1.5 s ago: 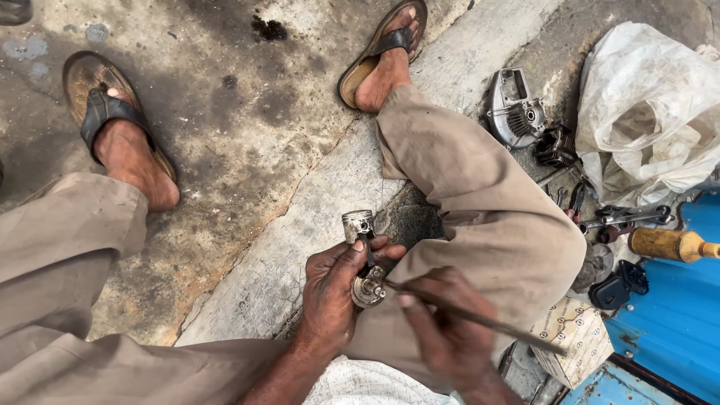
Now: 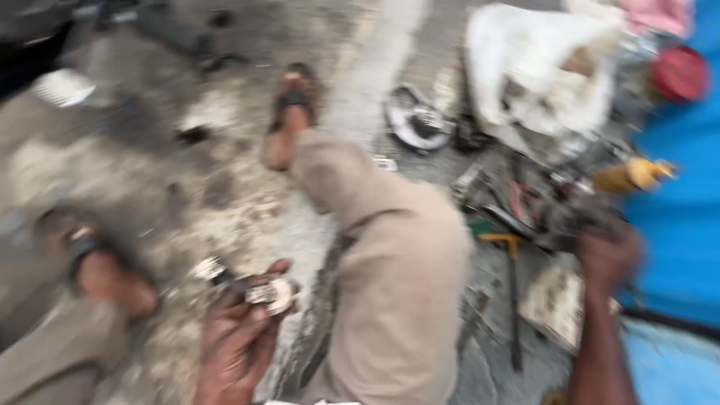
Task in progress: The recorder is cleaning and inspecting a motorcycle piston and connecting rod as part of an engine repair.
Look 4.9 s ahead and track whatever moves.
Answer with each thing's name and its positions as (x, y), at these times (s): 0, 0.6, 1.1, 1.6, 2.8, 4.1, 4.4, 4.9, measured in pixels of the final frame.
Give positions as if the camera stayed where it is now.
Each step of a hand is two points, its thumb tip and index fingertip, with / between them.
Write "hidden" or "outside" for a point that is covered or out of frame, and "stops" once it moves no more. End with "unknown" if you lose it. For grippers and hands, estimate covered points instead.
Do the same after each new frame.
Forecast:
piston with connecting rod and crankshaft: (243, 286) (253, 288) (250, 282) (259, 286) (252, 284) (300, 291) (314, 298) (287, 275)
dirty grey rag: (583, 222) (282, 302) (264, 276) (257, 300) (342, 286) (315, 318) (349, 336) (280, 265)
left hand: (260, 306)/(262, 275) (282, 300)/(271, 277) (271, 307)/(281, 286) (273, 316)/(282, 287) (261, 313)/(270, 286) (320, 321)/(325, 289) (311, 310)/(304, 283) (307, 300)/(310, 276)
right hand: (598, 227)/(600, 225) (303, 305)/(294, 268) (285, 266)/(270, 259) (300, 321)/(261, 272) (360, 274)/(343, 253) (341, 314)/(331, 291) (350, 287)/(361, 289) (317, 291)/(301, 259)

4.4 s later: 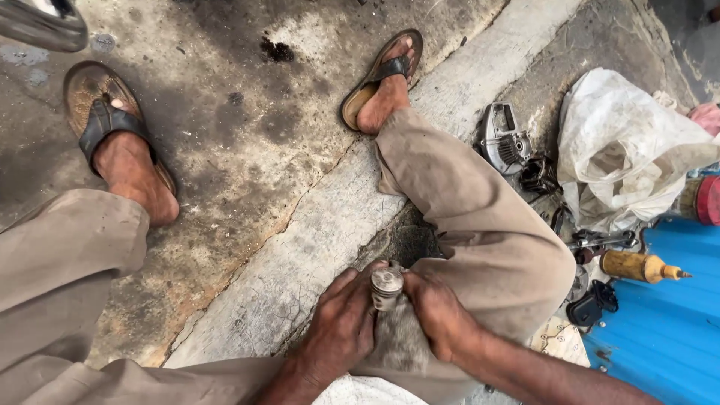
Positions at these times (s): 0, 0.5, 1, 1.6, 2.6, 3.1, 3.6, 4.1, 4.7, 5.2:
piston with connecting rod and crankshaft: (386, 288) (359, 255) (374, 270) (363, 269) (368, 270) (366, 266) (356, 270) (350, 282) (340, 270) (342, 266)
dirty grey rag: (401, 334) (398, 249) (401, 310) (403, 281) (392, 283) (499, 206) (389, 314) (375, 305) (377, 302) (361, 334)
left hand: (375, 297)/(383, 270) (376, 287)/(380, 264) (369, 282)/(375, 262) (377, 304)/(386, 277) (383, 303)/(389, 290) (378, 294)/(382, 272) (353, 301)/(372, 288) (358, 282)/(361, 256) (360, 288)/(363, 270) (358, 285)/(362, 269)
right hand: (406, 287)/(414, 293) (418, 285)/(414, 251) (402, 261)/(400, 274) (409, 304)/(413, 280) (411, 313)/(398, 289) (496, 214)/(493, 201) (398, 332)/(398, 262) (383, 312)/(376, 278) (409, 305)/(394, 252) (377, 377)/(375, 351)

